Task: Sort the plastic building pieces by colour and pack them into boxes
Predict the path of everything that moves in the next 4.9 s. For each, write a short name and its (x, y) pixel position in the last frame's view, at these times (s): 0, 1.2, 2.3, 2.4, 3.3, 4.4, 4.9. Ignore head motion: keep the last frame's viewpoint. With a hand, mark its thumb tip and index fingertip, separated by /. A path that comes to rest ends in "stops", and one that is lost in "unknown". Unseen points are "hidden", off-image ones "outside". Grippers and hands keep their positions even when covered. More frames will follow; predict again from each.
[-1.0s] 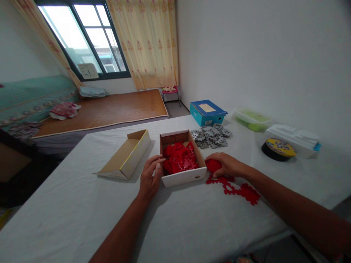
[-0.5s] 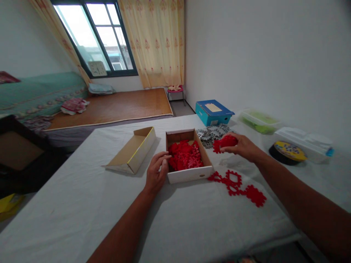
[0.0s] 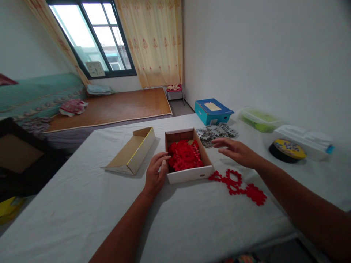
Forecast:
handful of red frame building pieces: (229, 180) (220, 145) hidden hidden hidden hidden hidden
solid red building piece: (256, 194) (256, 194) (242, 165) (231, 151) hidden hidden hidden
yellow Bobdog box lid: (132, 152) (132, 152) (132, 152) (132, 152) (127, 118) (194, 152) (272, 165)
white cardboard shoebox: (188, 159) (188, 159) (188, 159) (188, 159) (188, 159) (191, 172) (247, 180)
left hand: (165, 162)/(171, 158) (165, 161)/(172, 158) (165, 162)/(171, 158) (165, 162)/(171, 158) (114, 146)/(112, 135) (174, 161)/(171, 153) (209, 185)/(211, 175)
right hand: (220, 154)/(211, 142) (215, 152)/(213, 145) (232, 169)/(234, 167) (220, 151)/(220, 149) (206, 153)/(200, 148) (207, 158)/(201, 142) (293, 166)/(271, 156)

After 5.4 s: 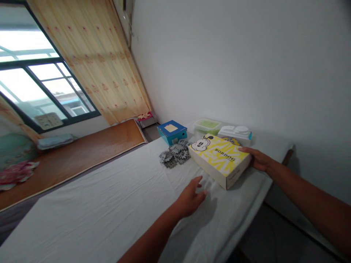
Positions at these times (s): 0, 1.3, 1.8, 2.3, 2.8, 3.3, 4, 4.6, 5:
yellow Bobdog box lid: (220, 155) (183, 174) stops
white cardboard shoebox: (219, 170) (199, 183) stops
turquoise shoebox: (173, 137) (174, 139) (151, 152) (136, 188) (128, 184) (128, 184) (128, 184) (124, 185) (124, 185)
blue shoebox lid: (172, 129) (170, 130) (144, 142) (119, 174) (98, 188) (76, 202) (78, 204) stops
handful of grey building pieces: hidden hidden hidden hidden (175, 156) (178, 154) (176, 153) (125, 186) (125, 186)
left hand: (206, 194)/(203, 176) (142, 203)/(148, 197) (141, 206)/(148, 197) (122, 197)/(122, 190) unknown
right hand: (238, 149)/(230, 150) (182, 133)/(179, 130) (153, 146)/(152, 146) (140, 179)/(130, 178) (171, 161)/(164, 148) (184, 162)/(172, 154) (179, 154)/(173, 152) (117, 176)/(114, 165) (180, 153)/(177, 140)

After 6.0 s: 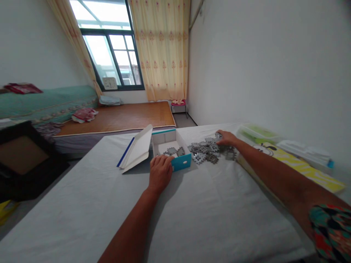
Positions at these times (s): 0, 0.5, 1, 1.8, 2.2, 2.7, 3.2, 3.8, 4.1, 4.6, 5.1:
handful of grey building pieces: (218, 138) (165, 146) (165, 146) hidden hidden hidden hidden hidden hidden hidden hidden
handful of grey building pieces: hidden hidden (212, 144) (215, 146) (212, 139) (169, 149) hidden hidden hidden hidden hidden
handful of grey building pieces: hidden hidden hidden hidden hidden (197, 152) (196, 154) (199, 148) (201, 148) (175, 149) hidden
right hand: (217, 143)/(215, 134) (167, 135)/(165, 126) (212, 150)/(211, 137) (214, 152)/(215, 144) (210, 144)/(213, 137) (177, 131)/(177, 125) (198, 163)/(189, 147) (204, 156)/(200, 150) (207, 153)/(204, 147) (184, 135)/(181, 129) (195, 154)/(192, 149)

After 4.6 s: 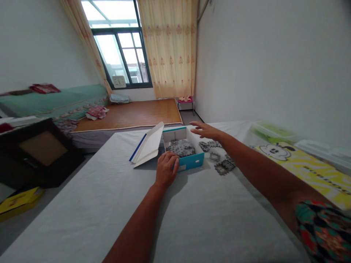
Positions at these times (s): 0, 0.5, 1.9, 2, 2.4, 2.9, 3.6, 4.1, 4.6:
handful of grey building pieces: (210, 146) (209, 147) (216, 151) (217, 150) (218, 151) (219, 147) (179, 145) hidden hidden
right hand: (192, 133)/(189, 126) (203, 152)/(200, 147) (217, 156)/(211, 148) (217, 155)/(212, 146) (218, 156)/(213, 147) (218, 152)/(214, 145) (216, 143)/(220, 140) (218, 173)/(216, 157) (221, 166)/(220, 161)

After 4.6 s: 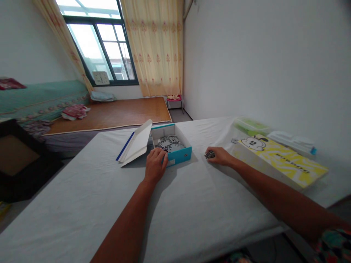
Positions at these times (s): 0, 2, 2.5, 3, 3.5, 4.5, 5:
turquoise shoebox: (171, 145) (171, 145) (171, 145) (171, 145) (175, 152) (226, 135) (228, 135)
blue shoebox lid: (136, 144) (132, 138) (138, 120) (169, 136) (170, 138) (229, 122) (231, 123)
single grey building piece: (234, 141) (222, 138) hidden hidden hidden hidden hidden
left hand: (168, 155)/(169, 155) (122, 147)/(124, 149) (120, 139)/(123, 134) (128, 145)/(131, 143) (157, 149)/(154, 143) (219, 142)/(216, 127) (195, 164)/(197, 154)
right hand: (208, 159)/(207, 154) (213, 126)/(213, 124) (168, 122)/(167, 122) (177, 130)/(177, 133) (177, 135)/(178, 135) (195, 181)/(189, 181) (197, 160)/(192, 156)

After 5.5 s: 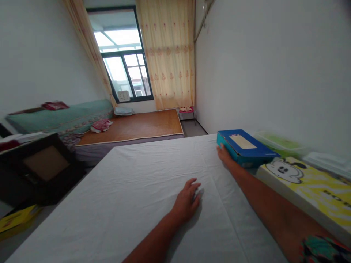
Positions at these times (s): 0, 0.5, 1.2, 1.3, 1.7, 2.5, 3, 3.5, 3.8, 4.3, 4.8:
left hand: (198, 198)/(201, 186) (195, 192)/(200, 192) stops
right hand: (212, 144)/(213, 144) (186, 188)/(181, 184) (189, 184)/(183, 188) stops

